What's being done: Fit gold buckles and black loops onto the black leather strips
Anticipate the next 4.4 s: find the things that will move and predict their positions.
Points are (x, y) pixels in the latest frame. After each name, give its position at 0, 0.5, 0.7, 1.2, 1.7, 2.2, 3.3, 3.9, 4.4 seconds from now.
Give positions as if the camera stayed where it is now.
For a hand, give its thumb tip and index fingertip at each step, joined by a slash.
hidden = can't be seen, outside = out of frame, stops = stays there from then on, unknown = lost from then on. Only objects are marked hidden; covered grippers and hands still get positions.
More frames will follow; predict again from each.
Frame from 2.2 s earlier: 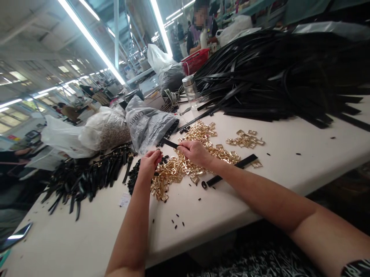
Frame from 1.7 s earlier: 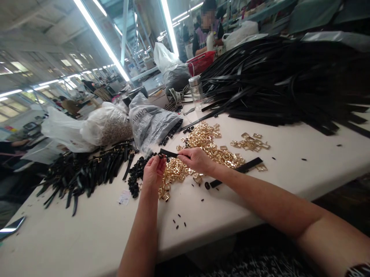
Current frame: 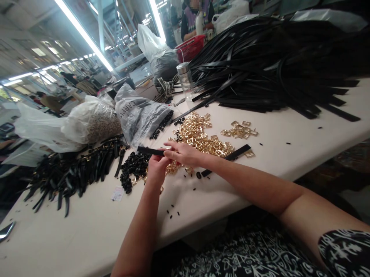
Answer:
short black leather strip: (153, 152) (148, 153) (149, 153) (152, 154) (149, 153) (144, 152) hidden hidden hidden
short black leather strip: (230, 158) (230, 158) (230, 158) (230, 158) (230, 158) (230, 158) (216, 166) (216, 155) (177, 150)
left hand: (171, 155)/(168, 151) (163, 156)/(158, 152) (160, 152)/(160, 150) (166, 152)/(164, 151) (158, 151)/(155, 154) (149, 149)/(149, 151) (158, 152)/(156, 147) (169, 155)/(169, 150) (156, 150)/(158, 149)
right hand: (163, 155)/(163, 146) (167, 156)/(167, 156) (169, 154)/(170, 154) (171, 153)/(172, 154) (175, 132)/(172, 137) (171, 143)/(171, 144) (220, 160)/(218, 159) (230, 156)/(227, 154) (185, 154)/(182, 150)

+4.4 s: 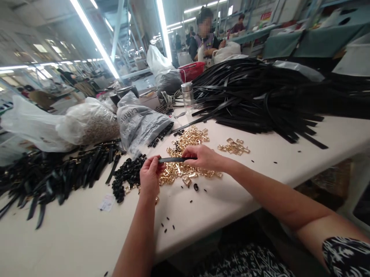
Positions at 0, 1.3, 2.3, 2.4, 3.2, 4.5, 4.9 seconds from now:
short black leather strip: (176, 159) (178, 161) (185, 162) (185, 163) (188, 157) stops
left hand: (158, 157)/(159, 157) (167, 160)/(167, 160) (176, 163)/(174, 158) (178, 165)/(178, 160) (174, 170)/(177, 180) (160, 159)/(162, 158) (166, 153)/(164, 151)
right hand: (185, 164)/(182, 160) (183, 160)/(195, 169) (181, 163)/(184, 164) (181, 163)/(184, 164) (184, 157)/(188, 158) stops

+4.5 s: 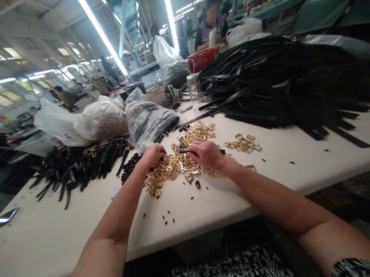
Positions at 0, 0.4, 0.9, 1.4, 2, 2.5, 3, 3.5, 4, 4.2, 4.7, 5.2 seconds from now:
short black leather strip: (191, 152) (191, 152) (189, 157) (188, 159) (189, 157) (188, 162) (190, 161) (187, 151) stops
small black loop: hidden (166, 151) (175, 157) (177, 159) (179, 156) hidden hidden hidden hidden hidden hidden hidden
left hand: (164, 154)/(166, 154) (168, 150)/(167, 147) (175, 158)/(174, 154) (177, 159)/(175, 156) (177, 157)/(175, 155) (184, 163)/(181, 162) (180, 162)/(178, 164) (166, 157)/(164, 158) (171, 158)/(170, 156) (171, 157)/(168, 155) (166, 155)/(163, 151) (171, 156)/(168, 153)
right hand: (188, 152)/(190, 154) (187, 152)/(190, 153) (184, 156)/(187, 157) (183, 159)/(188, 160) (184, 157)/(188, 159) (182, 167)/(177, 153) (185, 163)/(189, 162) (189, 152)/(192, 153) (188, 153)/(190, 153) stops

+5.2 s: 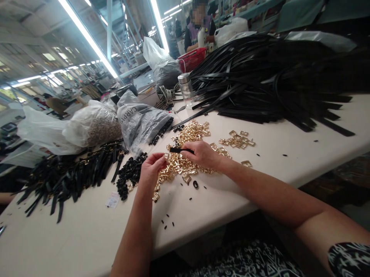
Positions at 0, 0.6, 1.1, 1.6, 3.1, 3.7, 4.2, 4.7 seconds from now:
short black leather strip: (184, 150) (183, 160) (183, 159) (186, 154) (186, 156) (182, 161) (184, 162) (181, 164)
gold buckle: (166, 157) (168, 162) (168, 160) (169, 157) (178, 158) (177, 162) (181, 162) (177, 165)
left hand: (166, 158)/(163, 155) (169, 160)/(167, 152) (170, 159)/(168, 154) (167, 157)/(166, 154) (178, 160)/(176, 154) (177, 162)/(175, 156) unknown
right hand: (182, 153)/(184, 154) (181, 164)/(185, 166) (182, 160)/(186, 163) (184, 156)/(190, 160) (182, 161)/(183, 164) (181, 164)/(188, 168) (186, 169)/(189, 169) (185, 171)/(189, 172)

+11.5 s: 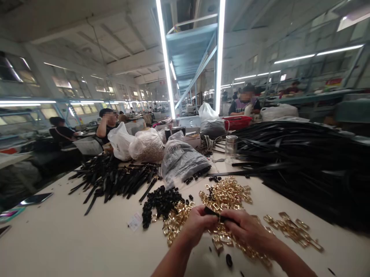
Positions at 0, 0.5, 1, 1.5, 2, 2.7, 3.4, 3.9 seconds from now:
short black leather strip: (220, 216) (216, 216) (216, 214) (217, 216) (221, 221) (223, 202) (223, 180) (225, 182)
small black loop: hidden hidden hidden hidden hidden (222, 204) (224, 192) (228, 191)
gold buckle: (220, 218) (221, 219) (220, 219) (221, 217) (222, 222) (218, 218) (223, 207) hidden
left hand: (219, 219)/(215, 218) (221, 221)/(214, 220) (218, 217)/(213, 215) (218, 218)/(217, 211) (224, 226)/(218, 222) (220, 215)/(218, 212) (221, 216)/(218, 212) (228, 263)/(232, 263)
right hand: (226, 222)/(223, 228) (222, 225)/(228, 233) (223, 223)/(228, 231) (225, 220)/(232, 229) (223, 219)/(226, 223) (218, 216)/(213, 205) (223, 206)/(217, 205) (229, 199)/(227, 206)

